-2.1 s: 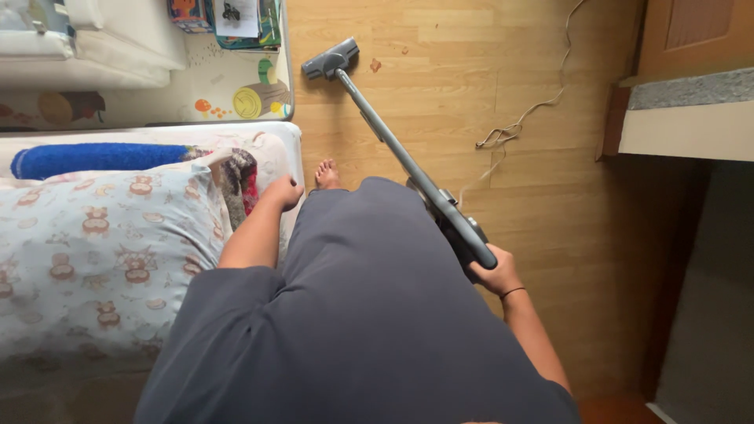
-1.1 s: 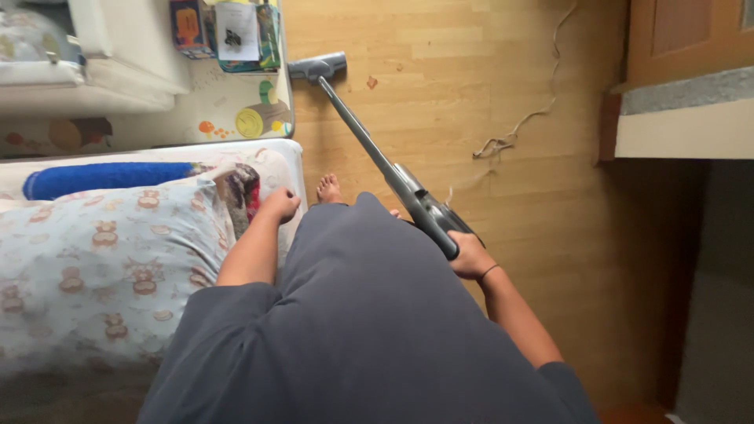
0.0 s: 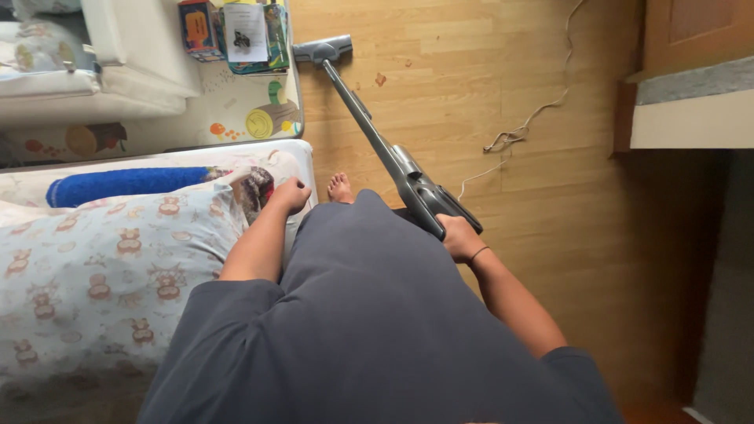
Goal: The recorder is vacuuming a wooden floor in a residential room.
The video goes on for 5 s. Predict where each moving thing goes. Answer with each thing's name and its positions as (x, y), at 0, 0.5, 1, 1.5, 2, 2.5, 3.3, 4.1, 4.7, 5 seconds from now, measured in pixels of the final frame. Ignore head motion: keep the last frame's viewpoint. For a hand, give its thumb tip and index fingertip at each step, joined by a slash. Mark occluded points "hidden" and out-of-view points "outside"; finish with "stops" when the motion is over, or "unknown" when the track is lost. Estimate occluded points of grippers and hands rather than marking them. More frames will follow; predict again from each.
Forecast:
gray stick vacuum cleaner: (390, 159) (376, 153) (361, 114) (366, 64) (372, 51) outside outside outside outside outside
left hand: (310, 189)/(301, 187) (335, 179)/(325, 179) (318, 183)/(311, 183) (308, 173)/(301, 172) (300, 165)/(293, 167) (302, 130)/(292, 135) (320, 118)/(308, 122) (318, 40)/(307, 46) (294, 23)/(284, 32) (284, 35)/(275, 44)
right hand: (424, 243)/(437, 232) (388, 224)/(400, 217) (378, 184)/(387, 176) (390, 129)/(397, 122) (421, 129)/(427, 118) (461, 76)/(466, 65) (516, 38)/(521, 32) (499, 25)/(503, 16) outside outside

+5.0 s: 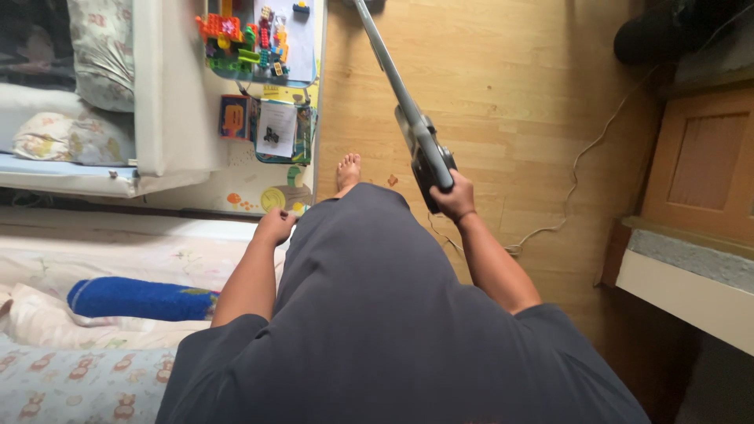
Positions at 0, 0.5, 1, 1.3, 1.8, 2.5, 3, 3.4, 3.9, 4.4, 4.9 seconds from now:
gray stick vacuum cleaner: (409, 110) (395, 143) (405, 175) (402, 168) (378, 151) (417, 171) (407, 152) (408, 121) (478, 68) (494, 34) (505, 3)
left hand: (294, 215)/(286, 214) (305, 201)/(297, 199) (299, 220)/(290, 217) (298, 230)/(288, 228) (319, 215)/(310, 212) (307, 233)/(299, 232) (304, 212)/(298, 212) (300, 170)/(294, 173) (417, 115)/(408, 119) (422, 158)/(413, 166) (424, 165)/(417, 174)
right hand: (432, 184)/(442, 180) (433, 215)/(444, 212) (463, 245)/(472, 241) (455, 236)/(467, 233) (420, 211)/(429, 207) (479, 234)/(487, 230) (481, 207)/(488, 204) (490, 172)/(499, 164) (606, 116)/(611, 104) (600, 38)/(605, 25) outside

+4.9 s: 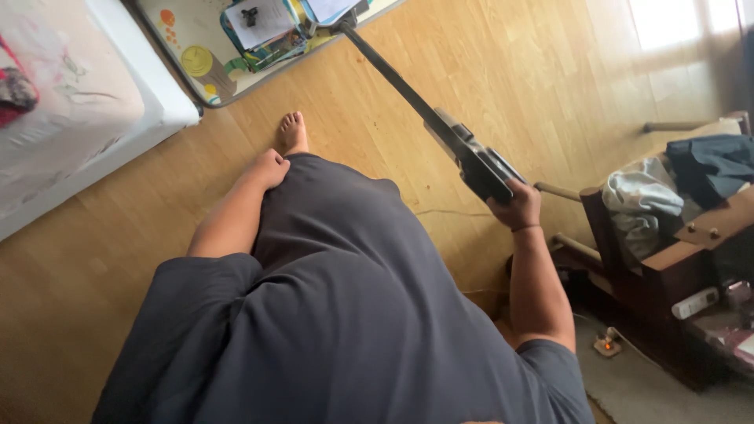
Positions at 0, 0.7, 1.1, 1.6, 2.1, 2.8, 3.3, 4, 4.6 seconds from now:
gray stick vacuum cleaner: (438, 127) (412, 153) (431, 151) (442, 150) (429, 158) (431, 146) (430, 149) (421, 157) (430, 176)
left hand: (289, 162)/(280, 163) (309, 158)/(301, 156) (305, 159)/(296, 157) (306, 156)/(296, 154) (306, 157)/(297, 152) (300, 161)/(291, 157) (297, 157)/(286, 153) (305, 156)/(296, 153) (308, 159)/(300, 153)
right hand: (491, 195)/(500, 190) (444, 230)/(454, 231) (476, 233)/(486, 233) (486, 227)/(495, 228) (453, 238)/(463, 232) (472, 228)/(481, 229) (471, 234)/(481, 235) (455, 236)/(463, 233) (461, 276)/(468, 273)

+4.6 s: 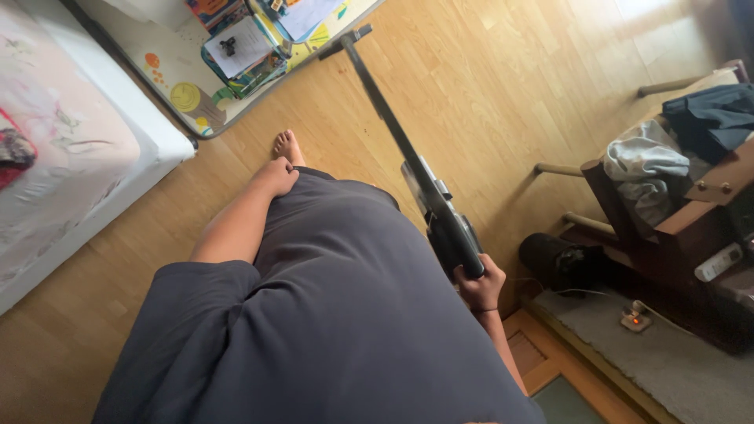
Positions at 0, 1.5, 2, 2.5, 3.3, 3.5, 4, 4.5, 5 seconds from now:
gray stick vacuum cleaner: (416, 168) (382, 163) (383, 133) (373, 106) (415, 134) (411, 156) (384, 154) (396, 141) (417, 127)
left hand: (296, 171)/(288, 167) (286, 186)/(276, 183) (292, 185)/(283, 181) (272, 200)/(263, 197) (289, 188)/(281, 184) (301, 180)/(292, 177) (387, 159)/(374, 174) (419, 170)/(403, 173) (442, 165)/(429, 164)
right hand: (462, 263)/(469, 259) (406, 241)/(415, 240) (400, 205)/(410, 202) (387, 176)/(394, 171) (452, 209)/(460, 206) (446, 237)/(453, 230) (405, 233)/(414, 228) (422, 219)/(432, 218) (437, 229)/(442, 224)

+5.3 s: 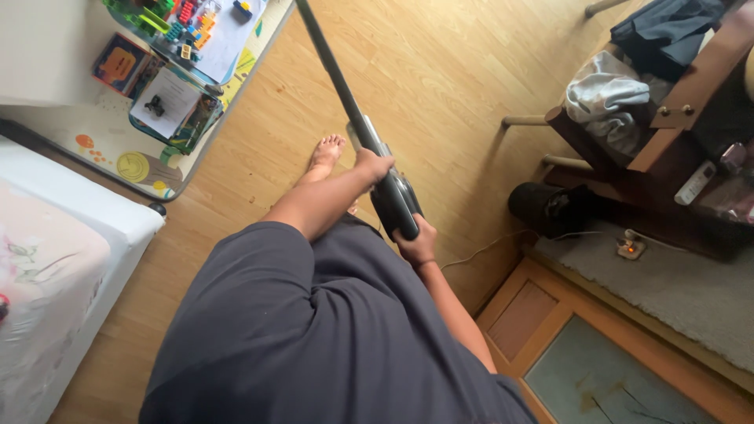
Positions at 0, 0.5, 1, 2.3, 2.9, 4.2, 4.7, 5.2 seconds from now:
gray stick vacuum cleaner: (363, 132) (360, 149) (375, 172) (402, 165) (407, 216) (234, 113) (210, 81) (274, 62)
left hand: (393, 158)/(383, 160) (390, 173)/(371, 175) (405, 200)/(384, 200) (435, 193)/(417, 196) (416, 255)/(403, 246) (80, 127)/(72, 118) (121, 121)/(123, 111) (28, 124)/(20, 115)
right hand: (396, 226)/(404, 224) (394, 235)/(402, 230) (409, 263)/(419, 257) (440, 250)/(448, 247) (433, 318)/(437, 319) (204, 209)/(224, 208) (160, 147)/(177, 148) (252, 136)/(266, 143)

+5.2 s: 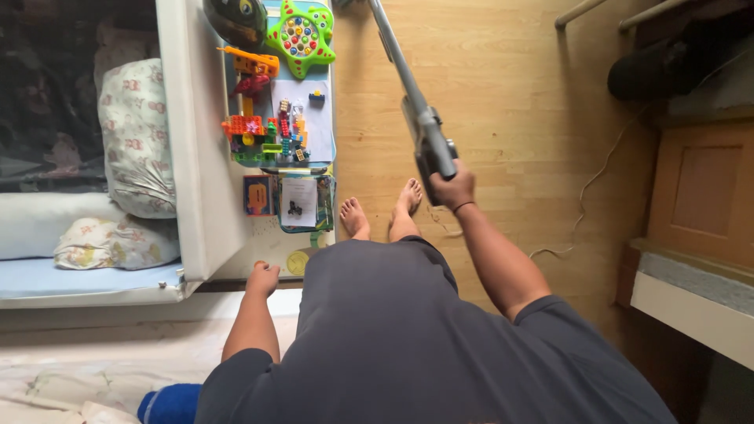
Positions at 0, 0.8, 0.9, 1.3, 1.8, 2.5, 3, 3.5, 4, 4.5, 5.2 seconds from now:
gray stick vacuum cleaner: (418, 108) (430, 138) (429, 115) (430, 75) (416, 94) (416, 101) (427, 42) outside outside outside outside
left hand: (279, 263)/(267, 262) (298, 226)/(293, 223) (291, 229)/(279, 226) (304, 229)/(292, 226) (306, 217)/(295, 214) (290, 226)/(278, 223) (297, 173)/(284, 171) (338, 54)/(321, 58) (326, 16)/(324, 28) (348, 3)/(344, 16) (323, 20)/(323, 35)
right hand: (433, 172)/(444, 171) (458, 213)/(466, 206) (455, 188)/(465, 179) (452, 138)/(460, 129) (436, 163)/(446, 159) (451, 174)/(459, 168) (453, 123)/(465, 120) (533, 28)/(542, 25) (539, 16)/(551, 9) (581, 11)/(594, 6) outside

